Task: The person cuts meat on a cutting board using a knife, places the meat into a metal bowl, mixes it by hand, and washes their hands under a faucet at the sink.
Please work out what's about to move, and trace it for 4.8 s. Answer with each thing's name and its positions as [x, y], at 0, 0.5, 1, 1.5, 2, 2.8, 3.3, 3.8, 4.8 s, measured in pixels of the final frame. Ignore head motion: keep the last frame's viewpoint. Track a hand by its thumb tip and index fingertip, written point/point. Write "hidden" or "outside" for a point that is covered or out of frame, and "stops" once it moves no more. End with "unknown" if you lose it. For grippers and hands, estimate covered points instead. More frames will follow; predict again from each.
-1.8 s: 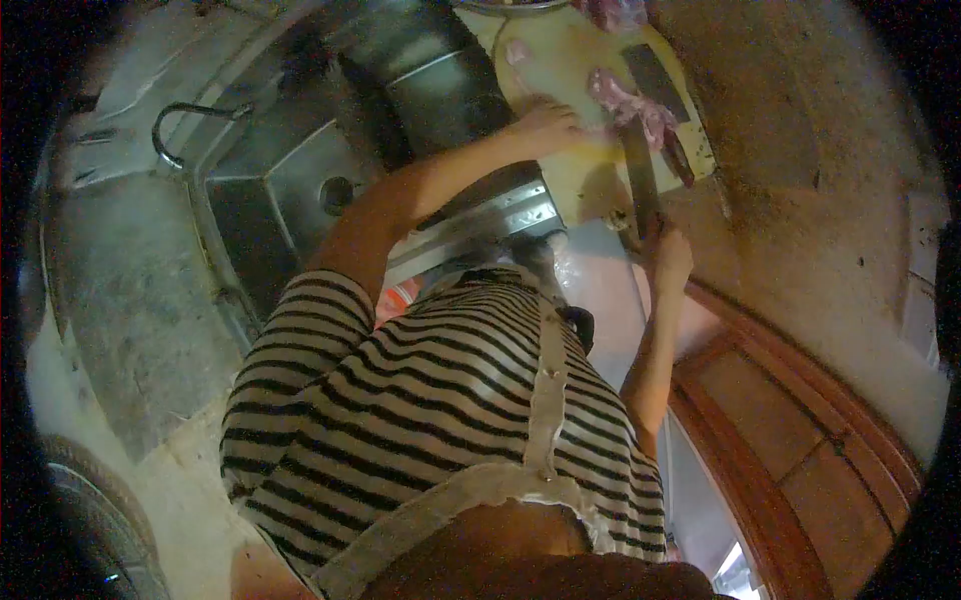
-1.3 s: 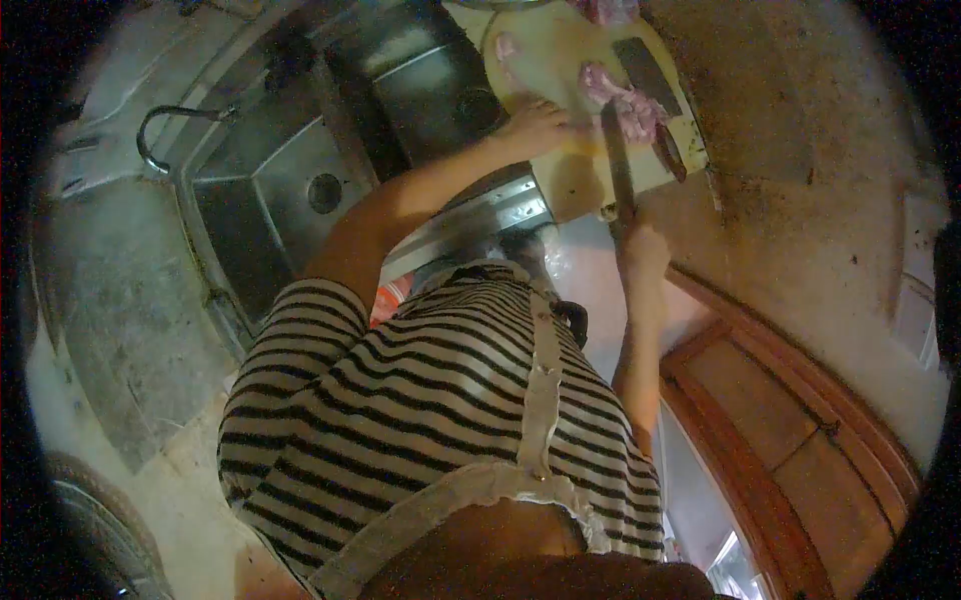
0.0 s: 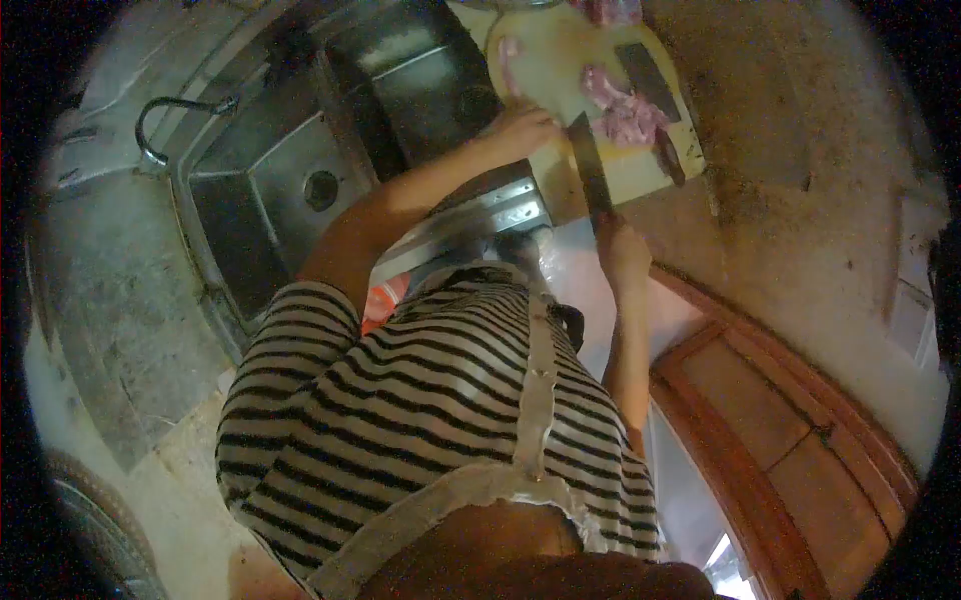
large cleaver with black and yellow handle: [592, 169] [612, 165] [644, 172] [616, 173] [599, 174] [591, 169] [583, 173] [632, 175] [629, 172]
long strip of raw pink meat: [508, 57] [508, 57] [508, 57] [508, 57] [508, 57] [508, 57] [508, 57] [508, 57] [549, 64]
small strip of raw pink meat: [563, 129] [569, 129] [595, 130] [578, 134] [572, 132] [560, 134] [559, 127] [590, 121] hidden
left hand: [548, 138]/[555, 129] [545, 135]/[561, 130] [571, 144]/[589, 135] [554, 144]/[572, 138] [556, 147]/[562, 138] [540, 143]/[547, 135] [547, 139]/[553, 128] [561, 123]/[572, 115] [529, 58]/[529, 49]
right hand: [603, 219]/[610, 229] [615, 215]/[631, 221] [652, 211]/[661, 220] [623, 231]/[632, 241] [608, 221]/[617, 232] [598, 226]/[607, 241] [596, 222]/[605, 233] [640, 214]/[651, 230] [636, 211]/[647, 227]

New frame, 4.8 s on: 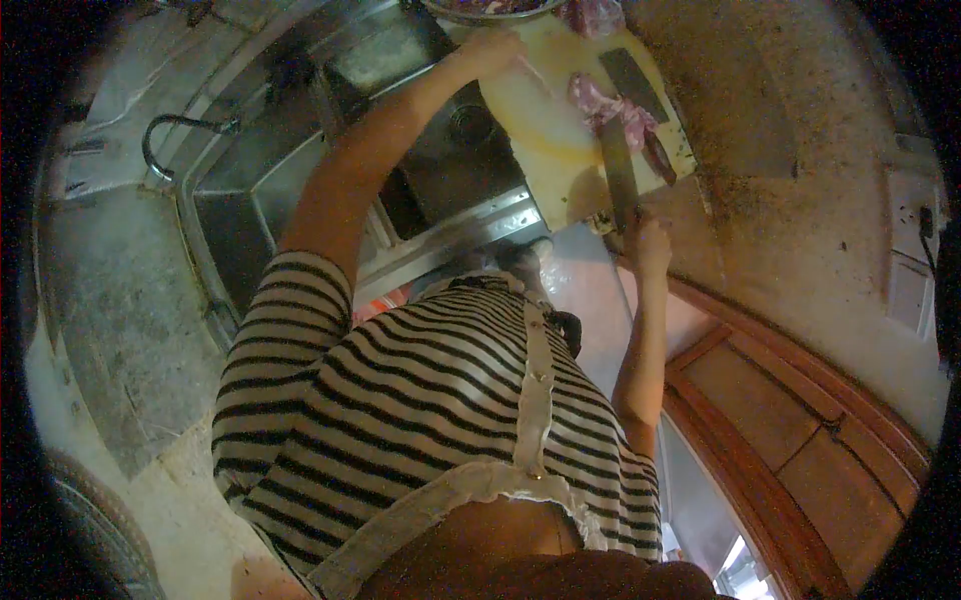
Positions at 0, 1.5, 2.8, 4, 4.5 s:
large cleaver with black and yellow handle: [619, 174] [617, 175] [608, 171] [588, 166] [578, 152]
long strip of raw pink meat: [529, 70] [540, 100] [532, 116] [528, 119] [517, 113]
left hand: [516, 70]/[516, 62] [532, 100]/[540, 84] [555, 141]/[565, 131] [521, 122]/[526, 107] [446, 105]/[444, 97]
right hand: [627, 212]/[640, 227] [620, 218]/[634, 228] [613, 219]/[626, 229] [600, 206]/[607, 209] [588, 199]/[596, 210]

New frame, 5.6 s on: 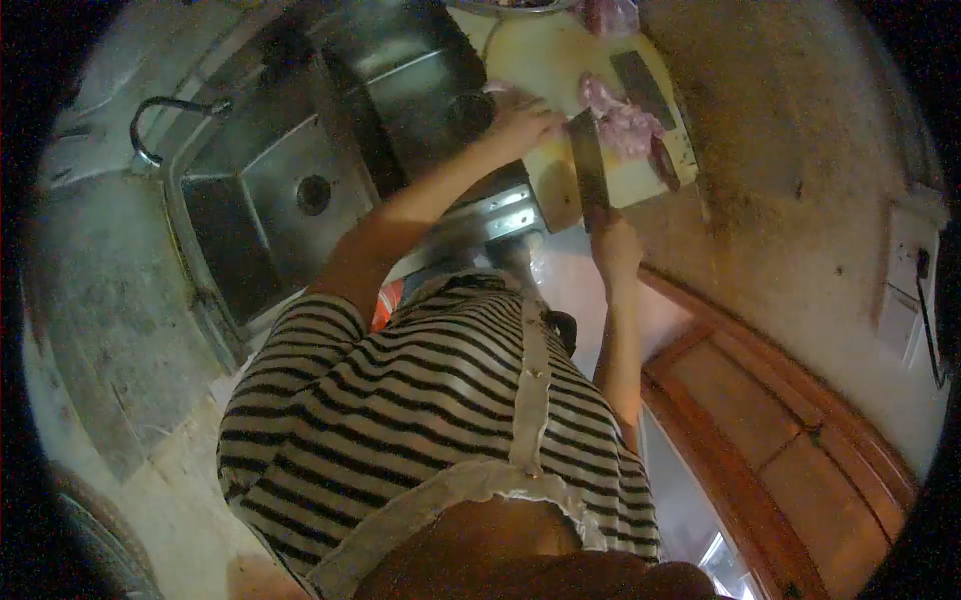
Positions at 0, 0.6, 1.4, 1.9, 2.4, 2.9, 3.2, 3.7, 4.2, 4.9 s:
large cleaver with black and yellow handle: [589, 168] [634, 173] [600, 156] [575, 147] [567, 132] [548, 142] [544, 138] [561, 144] [590, 159] [559, 152]
long strip of raw pink meat: [533, 109] [569, 114] [538, 104] [534, 103] [526, 100] [514, 113] [514, 115] [523, 102] [539, 110] [536, 106]
left hand: [552, 127]/[557, 116] [555, 118]/[562, 109] [526, 111]/[532, 101] [522, 111]/[527, 101] [512, 111]/[514, 99] [503, 114]/[503, 108] [482, 107]/[484, 101] [505, 98]/[505, 90] [518, 104]/[512, 91] [424, 9]/[418, 16]
right hand: [598, 219]/[607, 222] [642, 216]/[646, 220] [611, 209]/[614, 211] [594, 198]/[598, 201] [578, 184]/[585, 191] [566, 186]/[572, 191] [564, 188]/[568, 192] [576, 195]/[582, 198] [593, 203]/[595, 206] [576, 206]/[578, 202]

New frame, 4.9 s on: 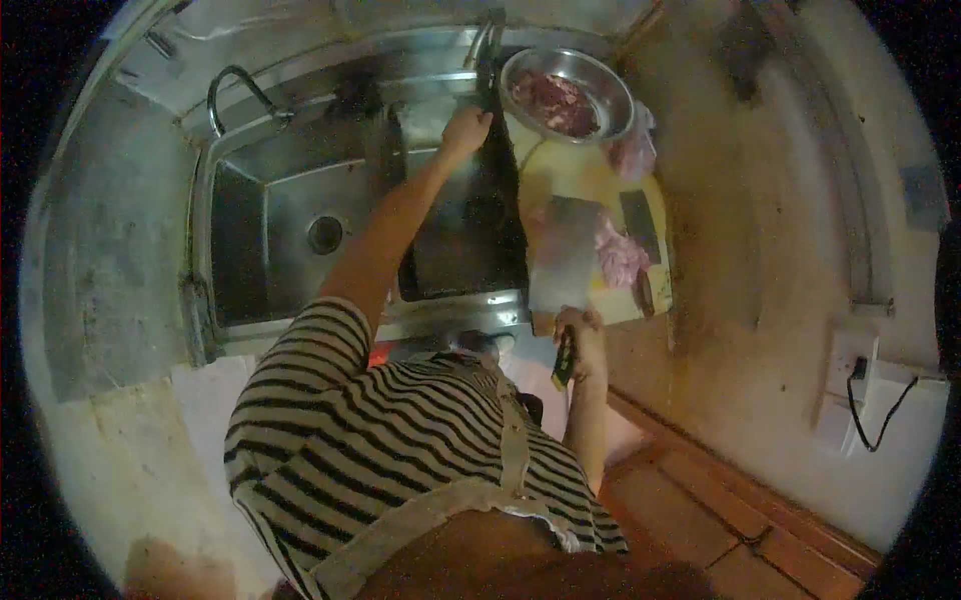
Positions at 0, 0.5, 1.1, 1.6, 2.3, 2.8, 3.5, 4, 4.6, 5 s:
large cleaver with black and yellow handle: [565, 267] [497, 234] [455, 160] [483, 173] [885, 180] [906, 160] hidden hidden hidden hidden
narrow cleaver with wooden handle: [640, 234] [640, 234] [640, 234] [640, 234] [640, 234] [640, 234] [640, 234] [640, 234] [660, 222] [590, 242]
long strip of raw pink meat: [544, 219] [544, 219] [544, 219] [544, 219] [544, 219] [544, 219] [544, 219] [560, 227] [559, 231] [550, 227]
left hand: [490, 112]/[482, 115] [471, 90]/[461, 90] [449, 142]/[446, 140] [450, 149]/[462, 154] [494, 101]/[481, 102] [493, 85]/[488, 79] [515, 176]/[516, 165] [550, 223]/[548, 212] [541, 222]/[539, 219] [536, 213]/[535, 207]
right hand: [567, 314]/[569, 311] [507, 276]/[504, 267] [455, 160]/[455, 160] [501, 194]/[501, 189] [920, 283]/[932, 266] unknown

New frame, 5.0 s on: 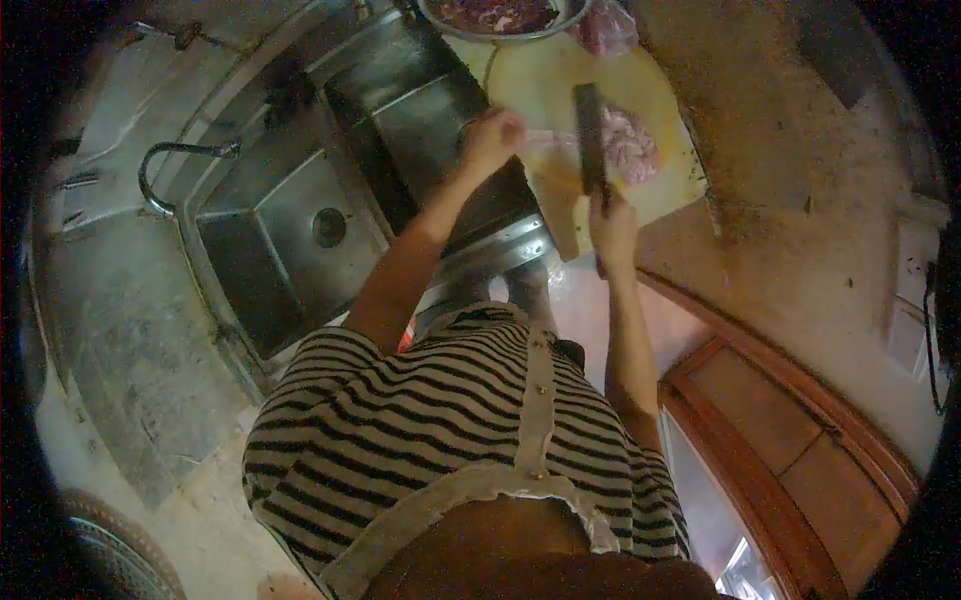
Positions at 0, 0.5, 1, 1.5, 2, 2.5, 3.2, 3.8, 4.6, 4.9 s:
narrow cleaver with wooden handle: [592, 144] [553, 163] [554, 156] [583, 164] [583, 174] [639, 212] [563, 118] [599, 178] [585, 135] [587, 170]
long strip of raw pink meat: [541, 139] [544, 145] [538, 137] [563, 140] hidden hidden hidden hidden hidden hidden
left hand: [519, 130]/[516, 123] [535, 142]/[532, 128] [527, 139]/[528, 128] [563, 148]/[567, 131] [537, 119]/[536, 114] [588, 158]/[590, 143] [543, 149]/[549, 142] [570, 157]/[576, 143] [563, 150]/[570, 129] [568, 164]/[572, 151]
right hand: [599, 190]/[603, 192] [560, 210]/[566, 210] [556, 199]/[564, 198] [582, 199]/[586, 205] [583, 214]/[587, 218] [632, 252]/[628, 264] [556, 158]/[565, 161] [597, 222]/[598, 226] [583, 176]/[586, 182] [582, 208]/[588, 209]

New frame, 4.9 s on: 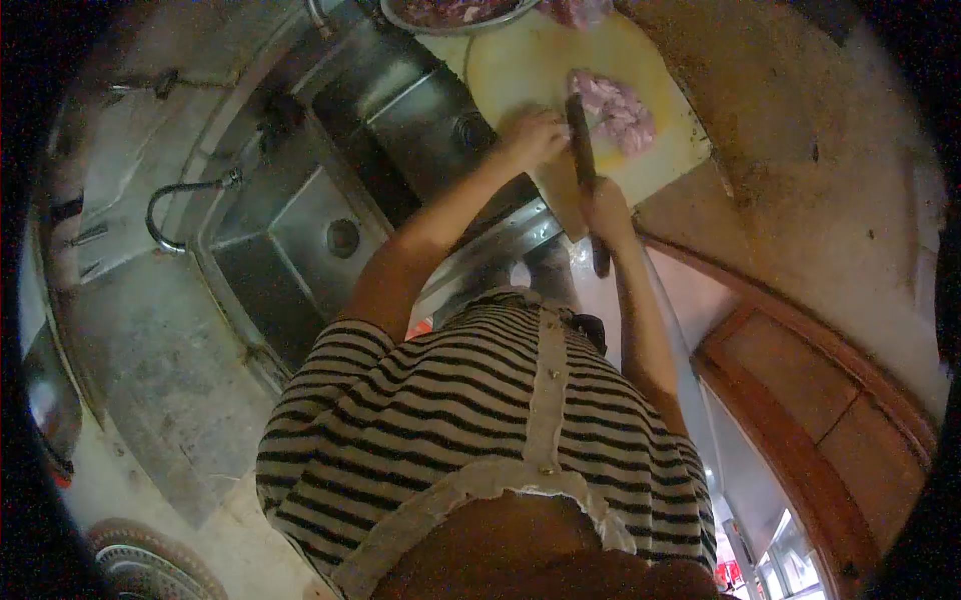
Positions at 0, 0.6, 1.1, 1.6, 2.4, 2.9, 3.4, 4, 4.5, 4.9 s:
narrow cleaver with wooden handle: [581, 145] [613, 167] [630, 196] [636, 193] [645, 200] [591, 175] [559, 144] [597, 159] [575, 99] [590, 155]
left hand: [562, 143]/[563, 129] [540, 100]/[533, 96] [542, 139]/[541, 120] [546, 100]/[538, 80] [566, 103]/[560, 94] [524, 146]/[520, 137] [542, 148]/[544, 130] [547, 132]/[549, 118] [565, 141]/[566, 122] [566, 135]/[565, 126]
right hand: [582, 185]/[590, 186] [610, 210]/[613, 220] [627, 235]/[627, 255] [634, 234]/[632, 247] [640, 238]/[636, 256] [600, 220]/[603, 223] [559, 188]/[569, 180] [595, 202]/[596, 205] [578, 136]/[584, 143] [591, 204]/[595, 205]

